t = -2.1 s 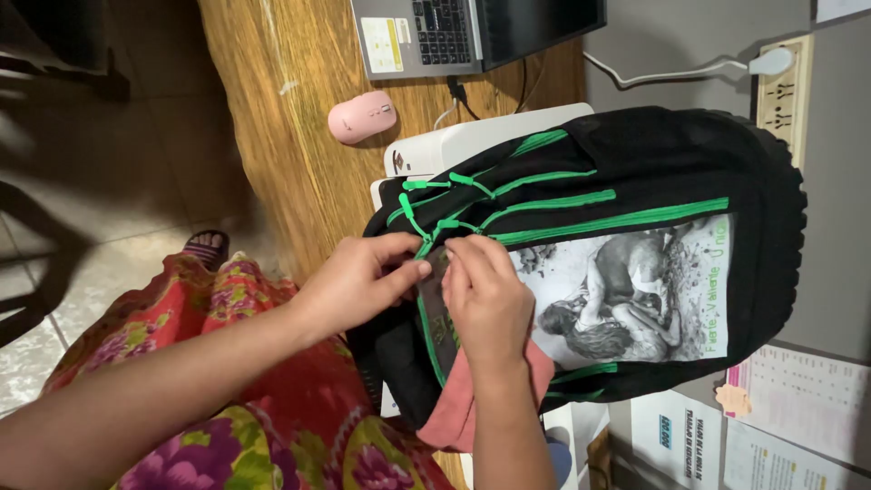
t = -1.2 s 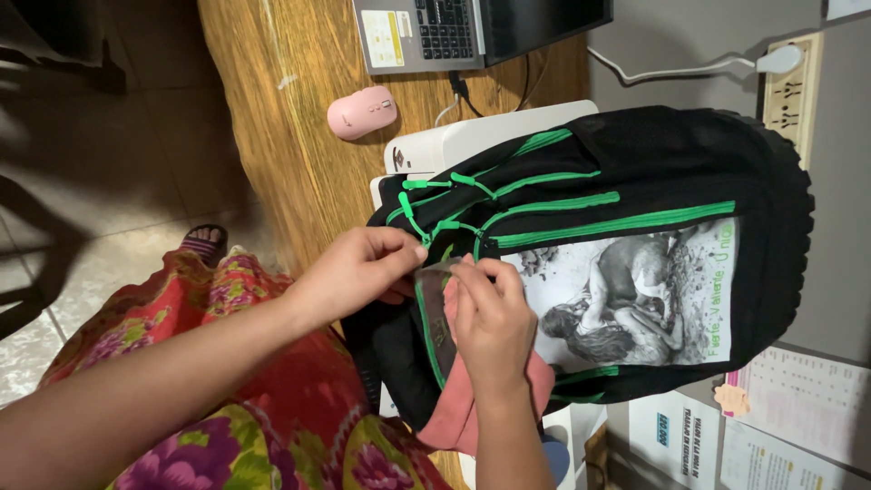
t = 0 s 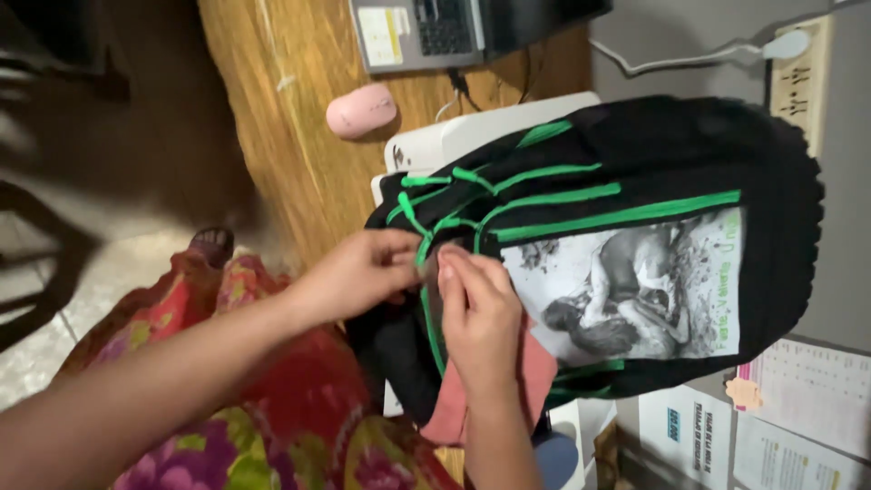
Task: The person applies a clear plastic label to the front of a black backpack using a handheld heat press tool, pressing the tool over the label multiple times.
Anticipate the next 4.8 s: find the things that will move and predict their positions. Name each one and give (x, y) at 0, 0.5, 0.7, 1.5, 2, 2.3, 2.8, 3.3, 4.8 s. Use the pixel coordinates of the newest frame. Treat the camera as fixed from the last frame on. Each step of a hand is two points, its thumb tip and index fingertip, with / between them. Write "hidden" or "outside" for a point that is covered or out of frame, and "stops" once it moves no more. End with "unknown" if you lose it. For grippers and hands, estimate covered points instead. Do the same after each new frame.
pink cloth: (452, 402) (525, 370) (524, 371) (455, 401) (455, 397) (458, 398) (459, 398) (459, 401) (530, 371)
left hand: (423, 273)/(432, 257) (412, 271)/(425, 254) (410, 273)/(425, 255) (417, 270)/(425, 251) (420, 272)/(426, 254) (416, 273)/(422, 255) (413, 272)/(419, 254) (412, 272)/(419, 253) (452, 254)/(457, 261)
right hand: (447, 269)/(444, 256) (440, 272)/(432, 258) (442, 270)/(434, 259) (450, 269)/(437, 241) (465, 268)/(451, 270) (471, 282)/(459, 282) (469, 290)/(458, 291) (470, 296)/(458, 297) (453, 277)/(449, 266)

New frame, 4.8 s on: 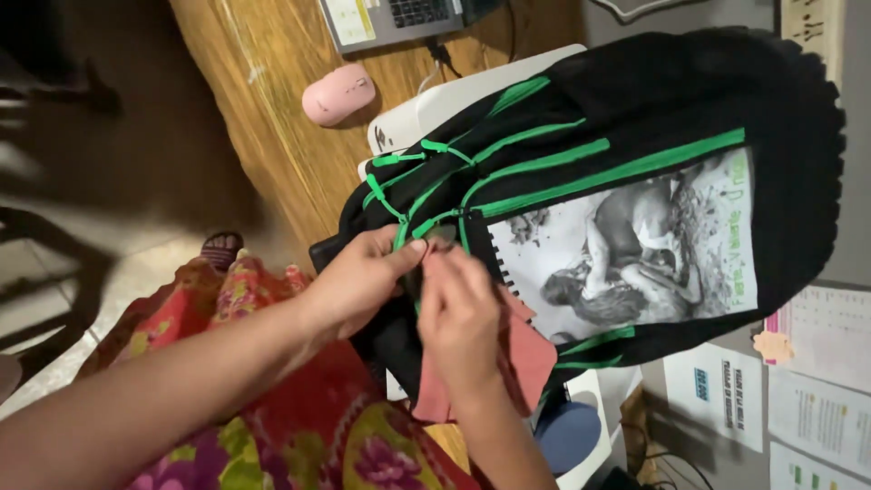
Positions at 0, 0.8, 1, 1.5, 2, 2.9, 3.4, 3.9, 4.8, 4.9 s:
pink cloth: (523, 354) (522, 359) (519, 361) (522, 361) (525, 360) (445, 381) (446, 378) (446, 376) (431, 385) (432, 383)
left hand: (433, 241)/(439, 248) (430, 242)/(435, 250) (425, 241)/(430, 250) (420, 238)/(432, 242) (426, 237)/(431, 249) (414, 214)/(420, 213) (412, 223)/(406, 217) (418, 257)/(420, 217) (417, 245)/(425, 246) (412, 245)/(423, 247)
right hand: (434, 266)/(429, 255) (442, 257)/(437, 246) (416, 286)/(415, 273) (433, 270)/(427, 258) (448, 253)/(446, 239) (457, 264)/(446, 257) (465, 276)/(449, 271) (465, 276)/(449, 273) (437, 261)/(433, 253) (434, 266)/(426, 258)

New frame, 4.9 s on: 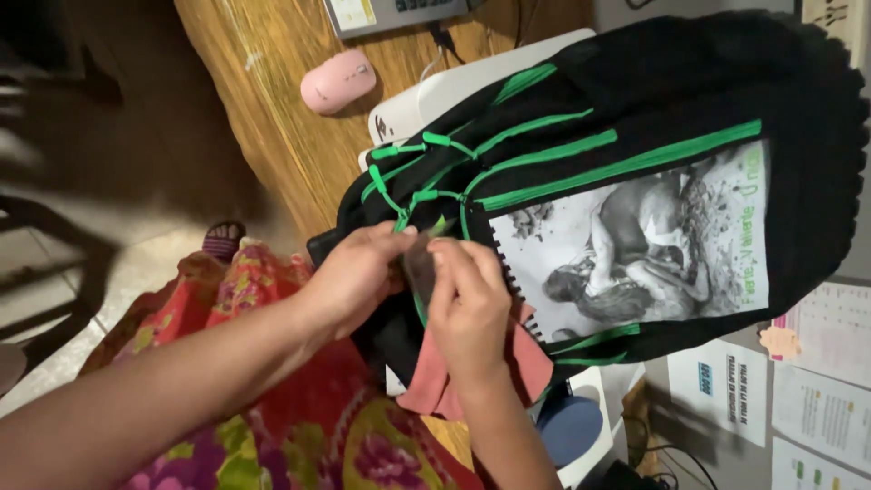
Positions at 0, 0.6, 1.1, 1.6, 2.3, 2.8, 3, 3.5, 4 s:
clear plastic film: (423, 267) (419, 264) (421, 264) (422, 274) (446, 260) (452, 262) (452, 262) (452, 264) (439, 268)
left hand: (417, 232)/(428, 234) (417, 229)/(425, 226) (416, 228)/(425, 225) (430, 249)/(437, 239) (424, 251)/(438, 240) (424, 251)/(440, 234) (424, 250)/(441, 233) (423, 251)/(438, 233) (432, 264)/(444, 254)
right hand: (440, 254)/(431, 247) (439, 251)/(428, 244) (441, 250)/(431, 245) (441, 258)/(428, 230) (462, 271)/(462, 265) (470, 272)/(466, 265) (472, 272)/(469, 268) (465, 279)/(462, 273) (456, 274)/(466, 264)

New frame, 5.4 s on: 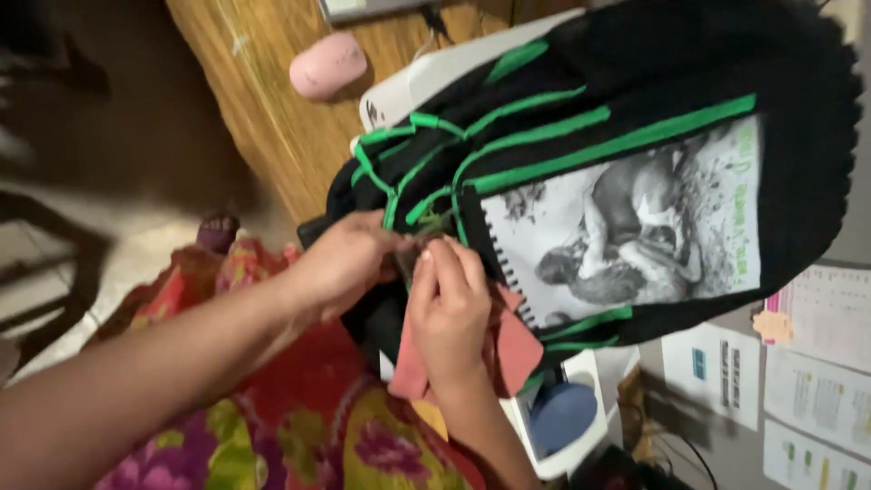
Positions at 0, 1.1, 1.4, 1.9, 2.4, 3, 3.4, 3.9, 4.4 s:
pink cloth: (414, 365) (429, 364) (428, 362) (419, 368) (418, 369) (436, 362) (441, 364) stops
clear plastic film: (416, 259) (425, 259) (426, 261) (426, 243) (419, 247) (435, 268) (440, 274) (441, 278) (441, 281)
left hand: (416, 242)/(425, 241) (435, 219)/(431, 227) (440, 222)/(441, 238) (429, 230)/(428, 242) (427, 230)/(428, 244) (434, 238)/(433, 240) (426, 246)/(425, 245) stops
right hand: (430, 252)/(429, 243) (456, 251)/(454, 244) (458, 253)/(454, 248) (433, 252)/(432, 249) (431, 252)/(429, 247) (471, 254)/(450, 245) (474, 265)/(453, 258) (472, 273)/(455, 269) (469, 286)/(465, 277)

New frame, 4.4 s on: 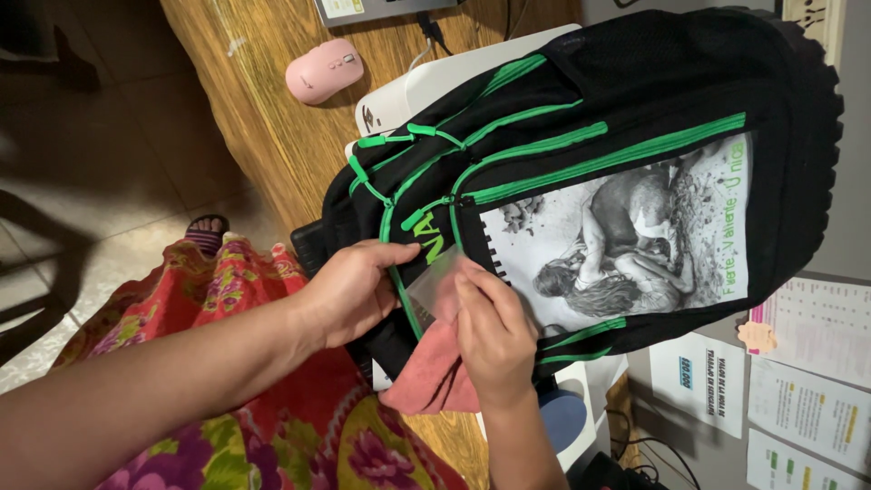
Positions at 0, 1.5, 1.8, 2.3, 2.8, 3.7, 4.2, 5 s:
pink cloth: (437, 370) (413, 364) (416, 362) (416, 361) (437, 358) (442, 370) stops
clear plastic film: (437, 283) (418, 263) (419, 270) (420, 265) (425, 273) (448, 289) (451, 294) (453, 300)
left hand: (418, 249)/(430, 251) (439, 229)/(435, 242) (431, 252)/(425, 253) (415, 244)/(413, 254) (421, 257)/(423, 272) (418, 253)/(414, 250) (415, 252)/(420, 249) (414, 253)/(423, 247)
right hand: (465, 288)/(461, 279) (441, 266)/(441, 243) (451, 279)/(443, 260) (453, 268)/(444, 245) (483, 290)/(467, 274) (475, 297)/(466, 289) (473, 302)/(467, 296) (478, 311)/(472, 306)

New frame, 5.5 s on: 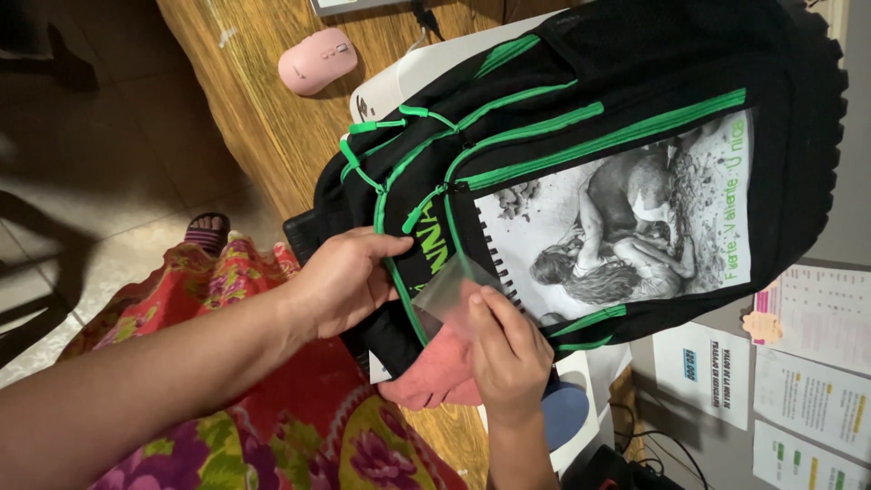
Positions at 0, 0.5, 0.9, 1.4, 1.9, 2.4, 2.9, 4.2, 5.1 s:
pink cloth: (440, 367) (441, 369) (441, 369) (447, 355) (421, 365) (417, 363) (414, 368) (417, 377) (447, 370)
clear plastic film: (450, 293) (452, 296) (452, 297) (430, 273) (425, 264) (418, 266) (423, 258) (424, 264) (449, 292)
left hand: (410, 243)/(419, 238) (409, 243)/(418, 240) (410, 243)/(418, 236) (420, 246)/(432, 254) (427, 248)/(449, 248) (419, 251)/(445, 244) (417, 246)/(435, 257) (411, 245)/(432, 249) (423, 258)/(436, 255)
right hand: (489, 310)/(474, 300) (487, 311)/(477, 302) (489, 309)/(479, 305) (485, 294)/(519, 335) (462, 277)/(461, 266) (455, 285)/(454, 263) (456, 293)/(443, 276) (450, 323)/(435, 303) (500, 293)/(466, 281)

